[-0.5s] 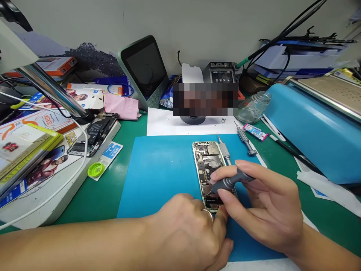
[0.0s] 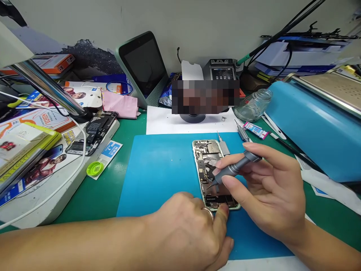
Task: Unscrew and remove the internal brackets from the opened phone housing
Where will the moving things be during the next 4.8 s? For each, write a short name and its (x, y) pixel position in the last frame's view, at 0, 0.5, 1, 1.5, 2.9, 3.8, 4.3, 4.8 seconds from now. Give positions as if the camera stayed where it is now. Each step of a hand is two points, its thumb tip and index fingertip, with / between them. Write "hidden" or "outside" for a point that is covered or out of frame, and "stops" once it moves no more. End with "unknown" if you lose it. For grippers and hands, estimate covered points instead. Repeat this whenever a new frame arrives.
gray precision screwdriver: (232, 170) (228, 171) (226, 171) (232, 168) (219, 191) (243, 161) (241, 152) (247, 151)
left hand: (234, 238)/(226, 207) (234, 239)/(226, 206) (233, 228)/(223, 211) (216, 217)/(217, 226) (184, 185)/(185, 188) (177, 180)/(178, 185) (177, 180)/(176, 184) (175, 181)/(173, 186)
right hand: (224, 177)/(243, 147) (219, 172)/(236, 163) (221, 173)/(245, 165) (227, 171)/(239, 161) (213, 198)/(219, 187) (228, 166)/(262, 137) (229, 157)/(255, 130) (234, 154)/(264, 133)

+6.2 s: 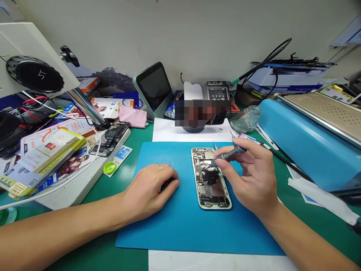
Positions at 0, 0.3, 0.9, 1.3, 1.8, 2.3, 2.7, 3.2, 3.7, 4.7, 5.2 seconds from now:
gray precision screwdriver: (225, 156) (225, 156) (224, 157) (223, 157) (220, 170) (217, 173) stops
left hand: (176, 179)/(175, 185) (175, 180)/(174, 184) (173, 181)/(174, 178) (175, 188)/(175, 178) (187, 214)/(198, 192) (190, 227)/(202, 195) (188, 226)/(202, 195) (187, 232)/(204, 204) (188, 234)/(203, 201) (189, 236)/(204, 202) (191, 232)/(204, 196)
right hand: (217, 160)/(230, 140) (217, 161)/(230, 140) (215, 162)/(229, 139) (215, 162)/(229, 138) (213, 174)/(216, 154) (210, 176)/(209, 157) (210, 176)/(213, 156) stops

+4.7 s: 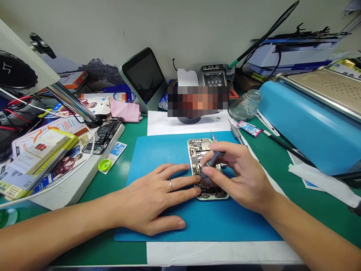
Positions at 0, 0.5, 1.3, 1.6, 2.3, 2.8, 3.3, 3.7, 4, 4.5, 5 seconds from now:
left hand: (186, 227)/(201, 193) (187, 223)/(201, 188) (187, 224)/(201, 186) (186, 222)/(201, 187) (185, 219)/(201, 189) (183, 223)/(204, 194) (184, 227)/(201, 192) (185, 226)/(201, 192) (185, 227)/(201, 192) stops

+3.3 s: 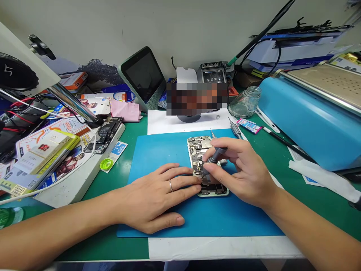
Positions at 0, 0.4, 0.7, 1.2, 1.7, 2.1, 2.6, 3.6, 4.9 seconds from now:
narrow silver bracket: hidden hidden hidden hidden (202, 178) hidden hidden hidden (170, 144)
left hand: (185, 223)/(201, 189) (186, 222)/(202, 189) (186, 223)/(202, 189) (187, 225)/(204, 192) (186, 226)/(202, 192) (175, 180)/(184, 166) (177, 178)/(177, 169) (179, 182)/(180, 167) (177, 168)/(173, 147)

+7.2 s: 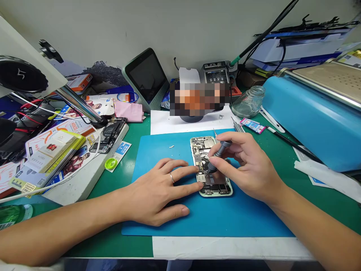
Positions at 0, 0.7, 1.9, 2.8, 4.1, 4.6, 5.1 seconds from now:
gray precision screwdriver: (217, 155) (221, 155) (221, 154) (219, 155) (223, 150) stops
square metal bracket: (201, 178) (201, 178) (201, 178) (201, 178) (195, 170) (190, 185) (189, 193)
left hand: (189, 211)/(204, 187) (190, 215)/(206, 189) (190, 217)/(206, 190) (189, 216)/(205, 187) (191, 221)/(201, 178) (189, 199)/(192, 179) (190, 201)/(192, 187)
right hand: (210, 158)/(214, 140) (214, 157)/(220, 139) (213, 159)/(221, 139) (211, 160)/(218, 141) (215, 150)/(226, 134) stops

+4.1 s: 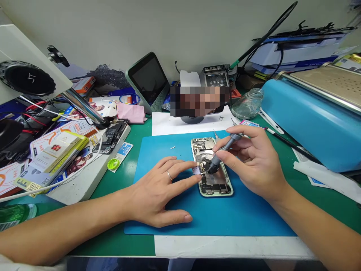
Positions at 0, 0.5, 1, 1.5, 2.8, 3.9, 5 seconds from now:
square metal bracket: (196, 170) (191, 184) (190, 193) (191, 195) (185, 186) (183, 184) hidden
left hand: (193, 220)/(202, 178) (190, 198)/(193, 179) (191, 201)/(193, 187) (189, 194)/(192, 191) (186, 187)/(185, 183) (184, 186)/(186, 181) (184, 205)/(189, 212)

